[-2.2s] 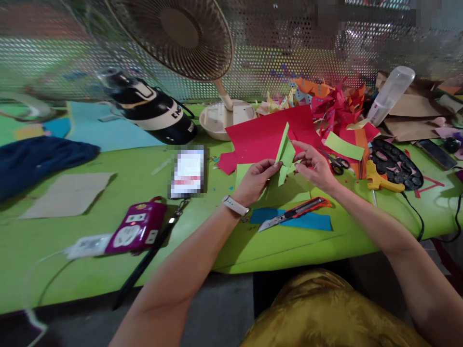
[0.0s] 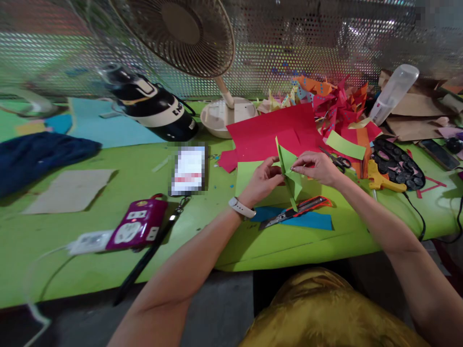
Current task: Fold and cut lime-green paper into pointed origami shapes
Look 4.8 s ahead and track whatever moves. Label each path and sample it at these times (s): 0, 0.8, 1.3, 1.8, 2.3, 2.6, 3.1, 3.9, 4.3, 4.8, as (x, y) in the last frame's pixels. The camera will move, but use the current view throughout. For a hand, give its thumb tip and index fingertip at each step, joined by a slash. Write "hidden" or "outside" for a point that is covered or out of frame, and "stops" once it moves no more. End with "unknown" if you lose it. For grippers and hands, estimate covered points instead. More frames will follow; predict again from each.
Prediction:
left hand: (288, 177)/(286, 163) (291, 175)/(284, 161) (292, 173)/(283, 163) (290, 172)/(278, 159) (291, 172)/(276, 161) (290, 172)/(276, 161) (290, 171)/(277, 160) (293, 173)/(289, 166) (290, 170)/(285, 168) (293, 173)/(290, 168)
right hand: (292, 170)/(292, 171) (289, 164)/(292, 165) (289, 164)/(292, 151) (291, 163)/(290, 152) (291, 162)/(290, 155) (289, 162)/(291, 157) (289, 165)/(291, 155) (291, 162)/(291, 153) (290, 157)/(294, 155) (283, 162)/(295, 168)

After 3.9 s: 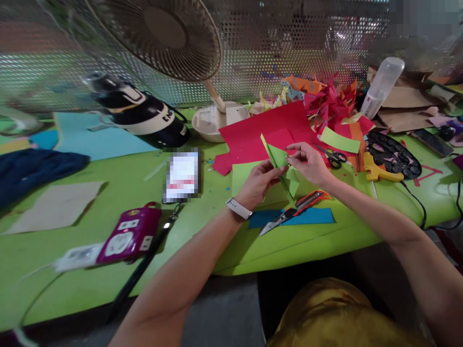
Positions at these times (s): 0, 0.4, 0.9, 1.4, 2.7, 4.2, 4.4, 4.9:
folded lime-green origami paper: (283, 169) (281, 166) (282, 167) (283, 169) (283, 181) (280, 177) stops
left hand: (288, 168)/(285, 163) (285, 166)/(281, 166) (288, 169)/(285, 164) (281, 160)/(283, 165) (273, 183)/(279, 182) (271, 182)/(279, 177) stops
right hand: (286, 159)/(285, 150) (285, 154)/(289, 151) (278, 159)/(291, 164) (280, 156)/(294, 163) (290, 173)/(294, 175) (283, 170)/(284, 168) stops

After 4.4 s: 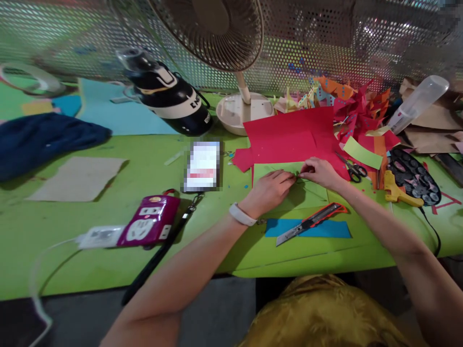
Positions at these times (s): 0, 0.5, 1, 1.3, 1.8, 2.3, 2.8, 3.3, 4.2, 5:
left hand: (289, 187)/(297, 182) (287, 186)/(296, 183) (284, 186)/(296, 174) (285, 186)/(295, 175) (286, 185)/(294, 175) (286, 186)/(296, 175) (287, 187)/(295, 175) (287, 188)/(295, 177) (285, 187)/(295, 179) (281, 181)/(294, 175)

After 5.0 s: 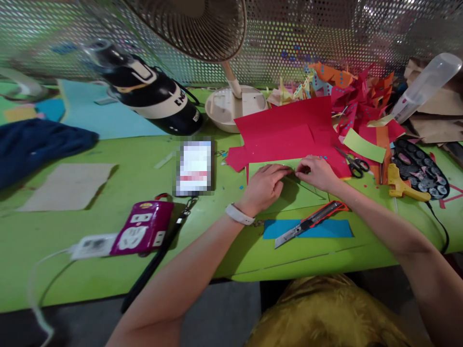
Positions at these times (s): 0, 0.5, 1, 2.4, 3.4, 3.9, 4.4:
folded lime-green origami paper: (294, 179) (294, 180) (294, 180) (300, 177) (299, 169) stops
left hand: (278, 180)/(292, 172) (279, 180)/(292, 173) (280, 180)/(292, 173) (284, 182)/(295, 179) (290, 186)/(301, 178) stops
right hand: (297, 173)/(298, 174) (297, 172)/(299, 174) (295, 174)/(296, 176) (306, 179)/(305, 173) (307, 176)/(305, 172) (306, 177)/(304, 179) (307, 176)/(307, 179)

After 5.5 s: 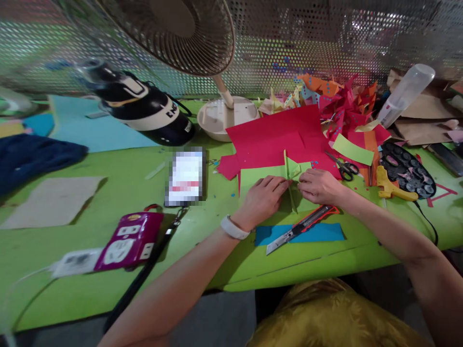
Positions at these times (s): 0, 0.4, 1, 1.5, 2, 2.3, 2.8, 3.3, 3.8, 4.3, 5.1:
folded lime-green origami paper: (291, 175) (292, 175) (292, 174) (291, 175) (291, 174) (291, 174) (291, 175) (292, 175) (291, 175) (291, 175) (280, 178)
left hand: (279, 194)/(291, 182) (287, 195)/(294, 184) (287, 194)/(293, 185) (286, 195)/(294, 185) (285, 197)/(293, 190) (286, 197)/(293, 189) (285, 198)/(294, 188) (285, 198)/(294, 187) (284, 198)/(295, 188) (276, 191)/(289, 183) (295, 189)/(295, 185)
right hand: (300, 189)/(302, 191) (300, 186)/(299, 188) (301, 185)/(296, 185) (304, 183)/(297, 184) (302, 186)/(295, 183) (301, 187)/(295, 184) (303, 187)/(299, 185) (307, 188)/(306, 188) (311, 189)/(308, 192) (302, 176)/(299, 168) (294, 171)/(296, 175)

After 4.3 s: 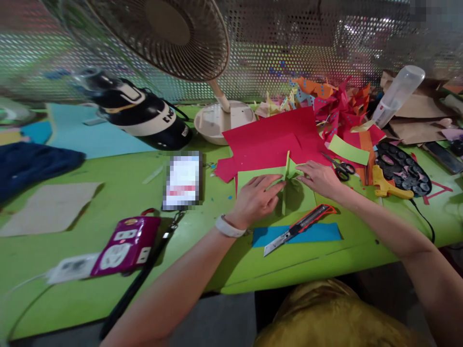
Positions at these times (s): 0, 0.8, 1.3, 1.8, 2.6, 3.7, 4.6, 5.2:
folded lime-green origami paper: (288, 176) (276, 180) (277, 177) (279, 179) (281, 183) (269, 179) (293, 211) (275, 185)
left hand: (273, 193)/(286, 185) (290, 190)/(291, 187) (281, 181)/(283, 181) (284, 183)/(286, 185) (281, 184)/(283, 188) (274, 175)/(278, 182) (302, 215)/(282, 223) (279, 182)/(280, 190)
right hand: (299, 178)/(295, 170) (290, 173)/(292, 177) (288, 179)/(289, 182) (289, 179)/(288, 183) (282, 184)/(295, 187) (279, 194)/(297, 202) (293, 170)/(294, 175) (287, 205)/(277, 206)

